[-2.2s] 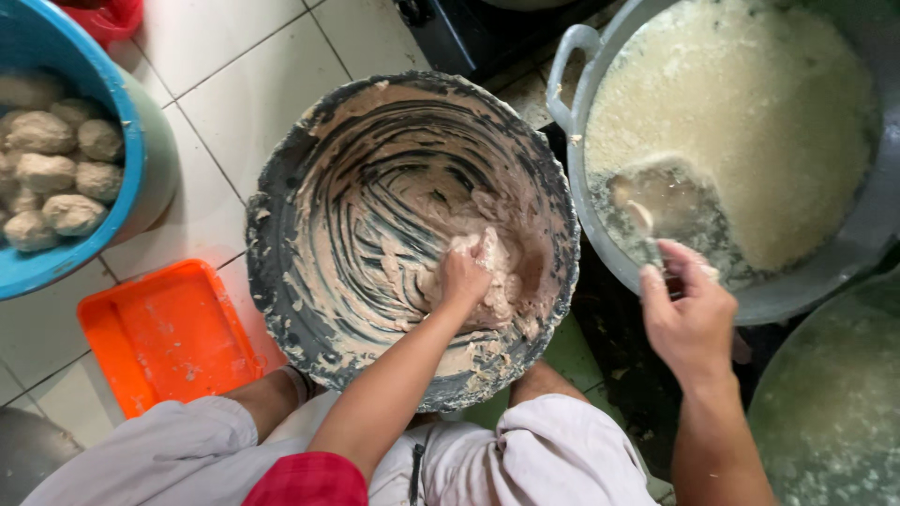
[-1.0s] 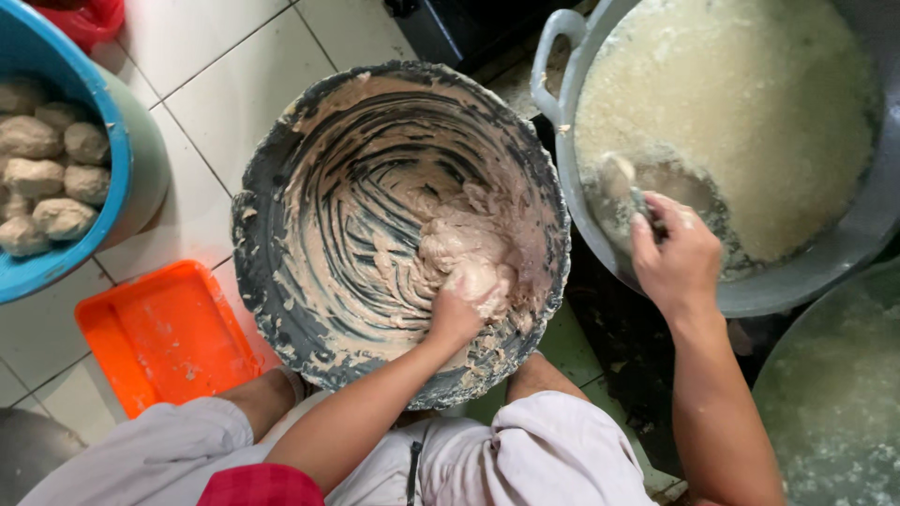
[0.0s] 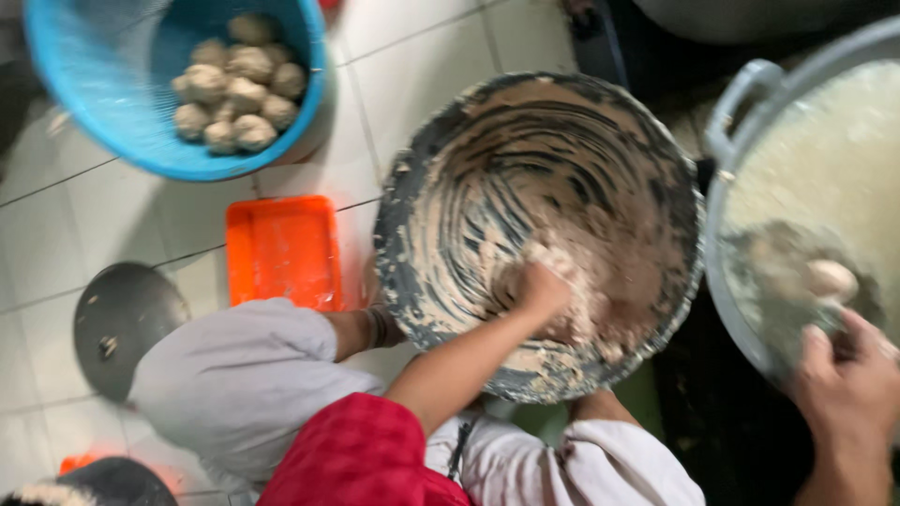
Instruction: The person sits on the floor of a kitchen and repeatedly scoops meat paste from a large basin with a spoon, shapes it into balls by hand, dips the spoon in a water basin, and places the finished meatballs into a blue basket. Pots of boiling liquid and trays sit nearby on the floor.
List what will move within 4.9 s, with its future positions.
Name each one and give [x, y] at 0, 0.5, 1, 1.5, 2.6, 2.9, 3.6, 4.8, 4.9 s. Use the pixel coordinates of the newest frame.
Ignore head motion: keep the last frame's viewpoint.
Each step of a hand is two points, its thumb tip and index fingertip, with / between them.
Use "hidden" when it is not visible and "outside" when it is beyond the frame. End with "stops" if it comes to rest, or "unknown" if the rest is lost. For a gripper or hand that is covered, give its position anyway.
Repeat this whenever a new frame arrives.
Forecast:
small metal spoon: [830, 291] [655, 298] [684, 308] [742, 315] [800, 271] [643, 314] [797, 285] [738, 280] [662, 307]
lump of pink meat paste: [555, 274] [584, 280] [547, 282] [586, 296] [579, 295] [583, 281] [575, 290] [578, 285] [585, 285]
left hand: [575, 268]/[563, 267] [626, 300]/[608, 294] [595, 309]/[570, 300] [629, 319]/[609, 322] [619, 324]/[602, 324] [635, 320]/[624, 306] [623, 311]/[599, 313] [620, 308]/[600, 314] [634, 311]/[616, 308]
right hand: [814, 330]/[837, 326] [675, 351]/[681, 321] [697, 348]/[696, 319] [748, 358]/[752, 336] [784, 317]/[800, 301] [664, 361]/[666, 332] [793, 321]/[814, 304] [737, 326]/[747, 311] [688, 350]/[695, 324]

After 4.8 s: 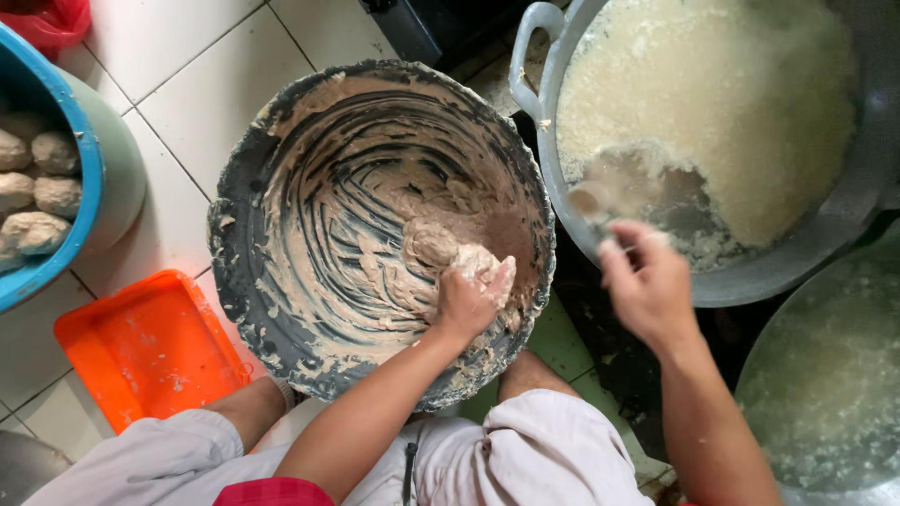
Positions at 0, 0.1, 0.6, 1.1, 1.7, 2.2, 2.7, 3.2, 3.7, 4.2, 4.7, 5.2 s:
small metal spoon: [591, 205] [537, 255] [585, 228] [672, 195] [522, 275] [606, 176] [550, 256] [563, 240] [556, 253] [573, 238] [621, 205] [531, 278]
lump of pink meat paste: [464, 259] [467, 260] [453, 259] [444, 264] [469, 256] [452, 277] [479, 260] [441, 256] [473, 260] [455, 277] [472, 259] [464, 252]
left hand: [507, 266]/[493, 278] [517, 267]/[501, 270] [421, 215]/[424, 207] [413, 243]/[394, 238] [518, 260]/[507, 261] [473, 305]/[456, 314] [527, 266]/[516, 268] [471, 255]/[443, 251] [518, 270]/[503, 276] [495, 295]/[462, 280] [519, 268]/[510, 280] [529, 276]/[516, 263]
right hand: [602, 248]/[607, 230] [570, 287]/[569, 260] [597, 263]/[598, 238] [676, 236]/[692, 215] [543, 306]/[536, 275] [610, 214]/[620, 184] [584, 289]/[582, 267] [582, 274]/[578, 251] [585, 291]/[583, 264] [592, 272]/[586, 249] [630, 244]/[639, 221] [554, 305]/[544, 278]

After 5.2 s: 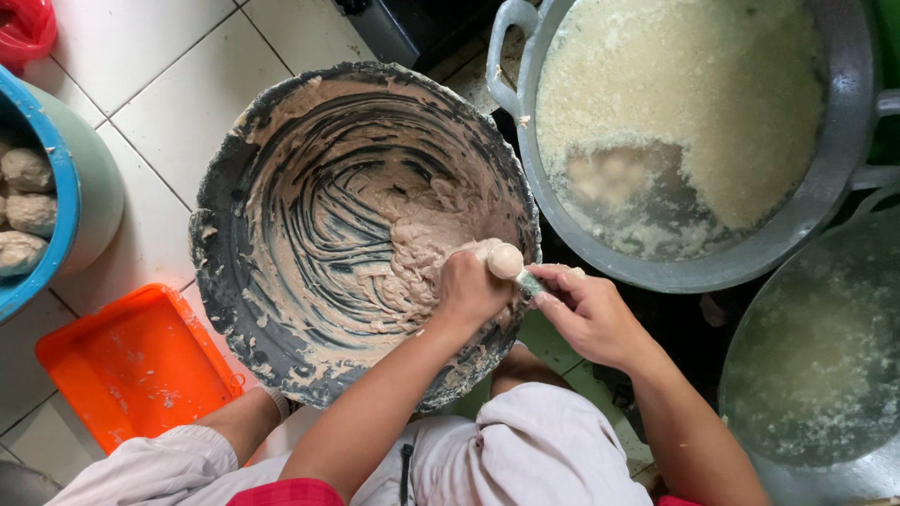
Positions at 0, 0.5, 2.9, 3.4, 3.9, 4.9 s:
small metal spoon: [517, 273] [615, 176] hidden hidden outside outside
lump of pink meat paste: [450, 250] [454, 250] [442, 241] [432, 261] [426, 278] [430, 278]
left hand: [516, 271]/[502, 259] [502, 253]/[485, 265] [459, 276]/[438, 271] [441, 310]/[414, 304] [447, 336]/[429, 324] [445, 343]/[434, 328]
right hand: [541, 299]/[530, 272] [627, 219]/[634, 183] unknown

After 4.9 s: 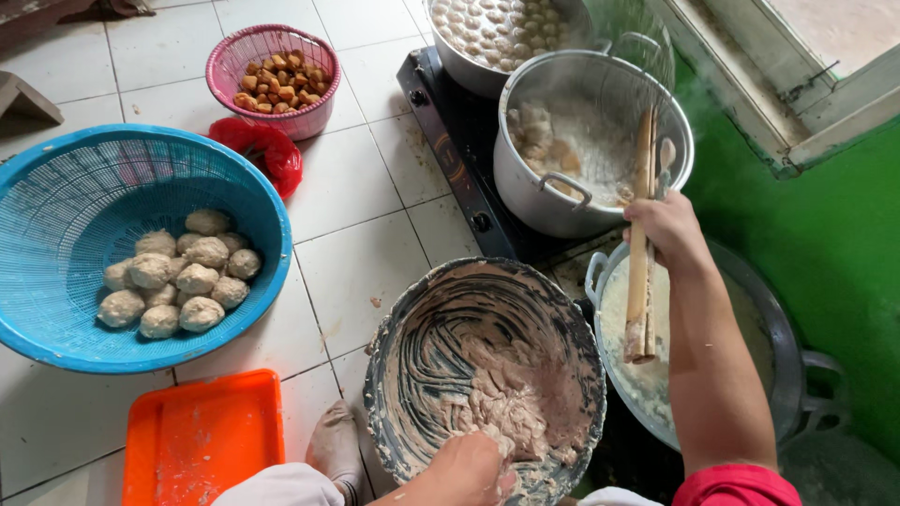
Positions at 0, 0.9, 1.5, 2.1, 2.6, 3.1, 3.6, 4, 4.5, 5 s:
small metal spoon: [665, 160] [673, 192] [768, 437] outside [643, 467] [579, 432] [640, 405] [569, 431] [659, 393] [573, 418]
wire skimmer with bamboo handle: [643, 176] [667, 182] [790, 450] outside outside stops
lump of pink meat paste: [503, 419] [502, 414] [483, 407] [473, 409] [531, 407] [497, 400] [516, 408] [515, 407] [509, 407] [508, 394]
left hand: [510, 479]/[498, 464] [521, 478]/[499, 466] [458, 354]/[442, 358] [485, 416]/[473, 443] [571, 427]/[549, 429] [533, 428]/[512, 419] [554, 423]/[538, 425] [560, 425]/[548, 420] [550, 419]/[534, 425] [547, 410]/[532, 397]
right hand: [629, 208]/[634, 209] [659, 238]/[679, 213] unknown

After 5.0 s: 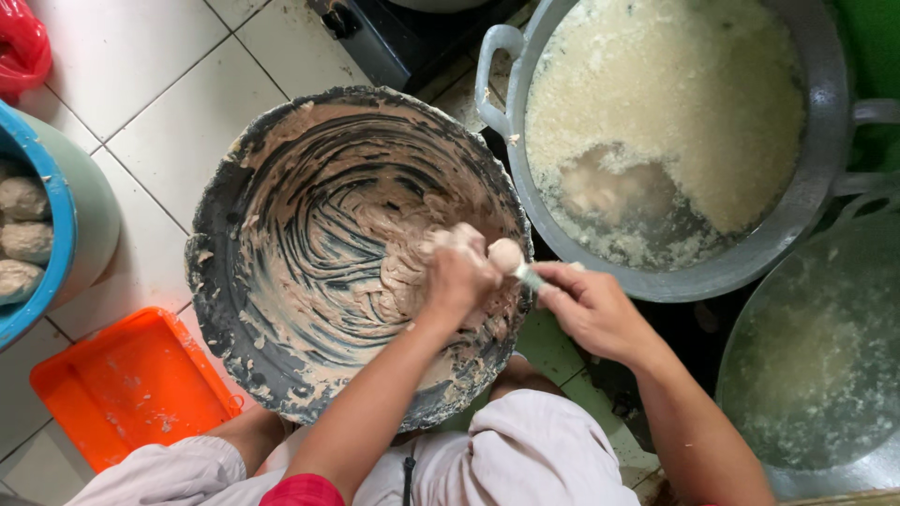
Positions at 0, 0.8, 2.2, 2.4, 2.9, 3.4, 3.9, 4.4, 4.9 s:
small metal spoon: [516, 264] [506, 265] [537, 190] [569, 147] [496, 265] [573, 158] [505, 267] [571, 182] [501, 281]
lump of pink meat paste: [443, 247] [441, 261] [423, 276] [431, 267] [443, 258] [442, 275] [445, 265] [435, 267] [446, 266]
left hand: [494, 253]/[475, 242] [506, 264]/[492, 260] [421, 248]/[391, 251] [445, 251]/[423, 260] [496, 265]/[481, 259] [485, 298]/[447, 290] [503, 275]/[489, 271] [487, 272]/[466, 286] [501, 273]/[492, 270]
right hand: [543, 292]/[528, 271] [529, 293]/[522, 268] [558, 228]/[558, 208] [594, 182]/[599, 161] [523, 293]/[520, 271] [593, 189]/[601, 169] [537, 303]/[535, 278] [583, 219]/[589, 195] [528, 310]/[524, 287]

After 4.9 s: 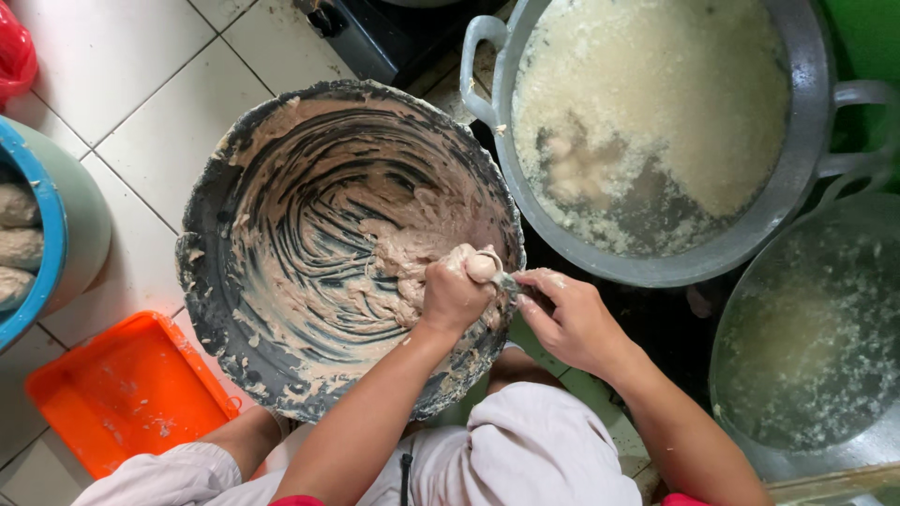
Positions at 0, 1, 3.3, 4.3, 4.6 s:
small metal spoon: [494, 273] [714, 233] hidden hidden hidden
wire skimmer with bamboo handle: [844, 485] [844, 485] [844, 485] outside outside
lump of pink meat paste: [439, 260] [429, 262] [407, 294] [401, 281] [396, 282]
left hand: [494, 265]/[485, 263] [440, 276]/[435, 282] [406, 320]/[395, 287] [417, 322]/[393, 312] [417, 329]/[391, 320]
right hand: [522, 301]/[517, 278] [714, 278]/[727, 264] unknown

